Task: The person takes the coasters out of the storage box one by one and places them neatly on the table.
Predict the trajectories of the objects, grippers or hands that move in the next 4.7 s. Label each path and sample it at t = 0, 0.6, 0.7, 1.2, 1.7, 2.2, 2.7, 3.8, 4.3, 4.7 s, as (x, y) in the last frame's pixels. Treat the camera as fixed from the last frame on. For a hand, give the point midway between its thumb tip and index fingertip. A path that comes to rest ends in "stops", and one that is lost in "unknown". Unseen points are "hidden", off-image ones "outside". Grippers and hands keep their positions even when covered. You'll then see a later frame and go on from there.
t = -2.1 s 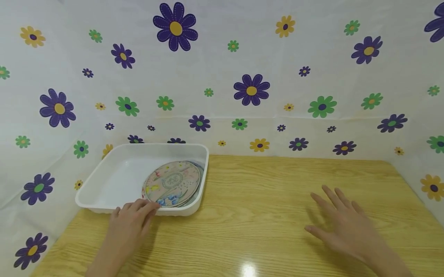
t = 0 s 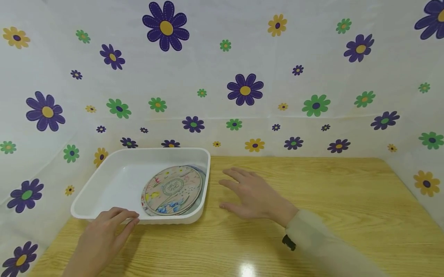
right hand: (214, 190) (195, 190) (192, 190) (182, 187) (177, 185) (178, 184) (180, 183) (177, 173) (175, 174) (175, 167)

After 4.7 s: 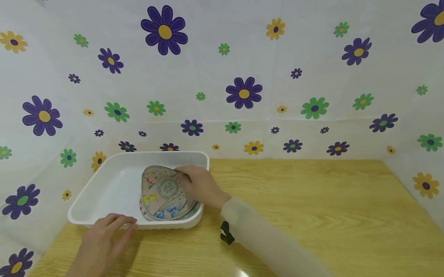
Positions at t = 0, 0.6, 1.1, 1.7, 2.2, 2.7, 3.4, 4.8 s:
round coaster with green wreath and flowers: (167, 191) (174, 188) (178, 185) (192, 182) (202, 182) (211, 180) (225, 178) (256, 177)
left hand: (135, 220) (136, 219) (134, 220) (135, 219) (135, 220) (135, 220) (138, 219) (149, 223)
right hand: (174, 170) (187, 166) (196, 169) (210, 170) (220, 171) (229, 171) (243, 170) (272, 173)

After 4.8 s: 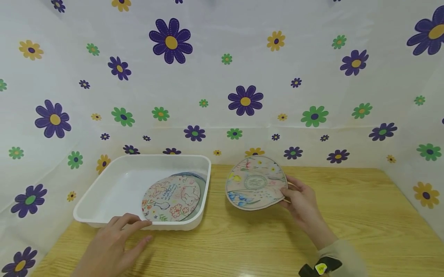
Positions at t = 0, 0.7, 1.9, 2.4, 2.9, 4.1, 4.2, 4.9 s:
round coaster with green wreath and flowers: (256, 182) (270, 182) (295, 182) (308, 182) (320, 182) (338, 183) (338, 184) (340, 187)
right hand: (272, 179) (285, 180) (308, 184) (320, 184) (332, 187) (349, 185) (351, 186) (354, 184)

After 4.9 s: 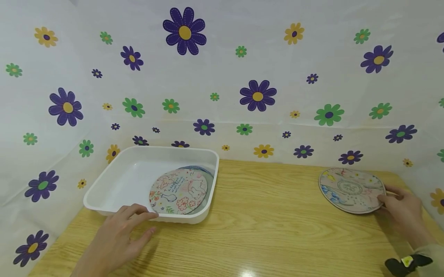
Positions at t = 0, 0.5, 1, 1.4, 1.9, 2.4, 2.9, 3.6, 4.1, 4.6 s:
right hand: (366, 187) (370, 189) (371, 191) (373, 193) (375, 196) (369, 196) (354, 197) (337, 199) (326, 201) (314, 198)

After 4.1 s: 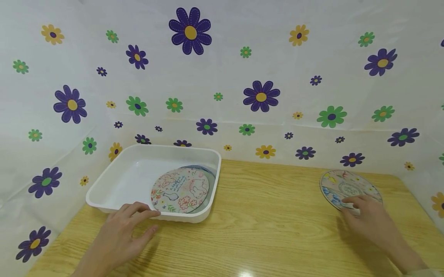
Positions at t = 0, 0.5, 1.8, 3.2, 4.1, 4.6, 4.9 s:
right hand: (327, 202) (316, 200) (295, 194) (280, 196) (269, 192) (262, 192) (257, 192)

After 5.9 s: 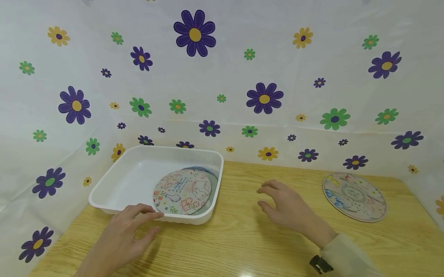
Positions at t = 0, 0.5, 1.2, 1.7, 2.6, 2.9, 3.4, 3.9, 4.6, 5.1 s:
right hand: (249, 194) (243, 196) (233, 198) (223, 199) (199, 194) (195, 192) (188, 186) (184, 183) (185, 185) (185, 174)

